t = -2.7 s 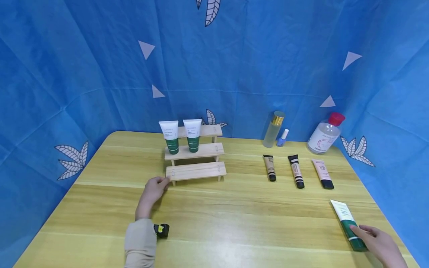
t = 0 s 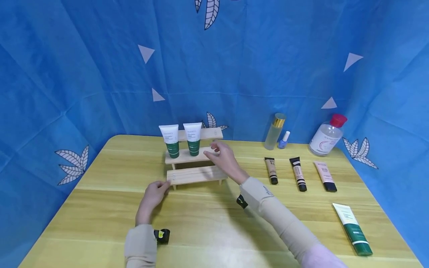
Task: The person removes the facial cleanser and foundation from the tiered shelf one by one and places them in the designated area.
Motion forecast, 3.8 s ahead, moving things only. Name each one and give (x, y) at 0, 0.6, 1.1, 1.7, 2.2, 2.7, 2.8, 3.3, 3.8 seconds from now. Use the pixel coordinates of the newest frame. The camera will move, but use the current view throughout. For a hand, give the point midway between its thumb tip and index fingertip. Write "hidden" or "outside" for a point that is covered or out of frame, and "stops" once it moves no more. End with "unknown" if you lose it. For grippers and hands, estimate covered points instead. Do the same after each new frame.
white and green cleanser tube: (193, 139) (193, 140) (198, 144) (214, 160) (233, 168) (248, 171) (253, 172) (277, 179) (311, 200)
right hand: (208, 148) (196, 145) (199, 149) (214, 166) (232, 174) (249, 178) (253, 178) (278, 185) (311, 204)

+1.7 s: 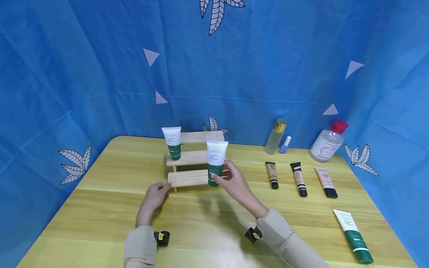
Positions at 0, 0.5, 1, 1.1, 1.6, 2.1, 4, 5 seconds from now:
white and green cleanser tube: (215, 163) (234, 171) (250, 174) (254, 176) (278, 183) (312, 205) (317, 224) (316, 224)
right hand: (215, 169) (234, 177) (250, 181) (254, 182) (279, 189) (312, 208) (326, 227) (324, 217)

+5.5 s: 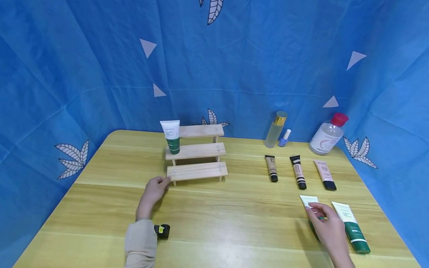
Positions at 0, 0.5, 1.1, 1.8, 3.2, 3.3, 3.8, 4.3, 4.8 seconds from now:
right hand: (307, 205) (294, 195) (262, 179) (228, 163) (183, 146) (181, 144) (178, 143) (175, 141) (178, 145)

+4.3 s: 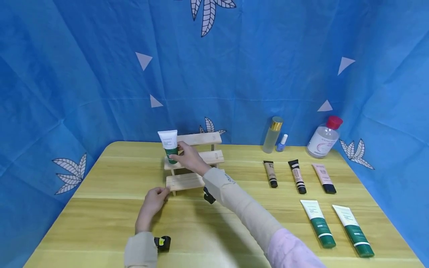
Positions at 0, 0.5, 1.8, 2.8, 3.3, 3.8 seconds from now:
white and green cleanser tube: (170, 147) (174, 150) (205, 168) (261, 194) (281, 211) (282, 215)
right hand: (173, 150) (177, 153) (206, 173) (261, 199) (283, 211) (283, 217)

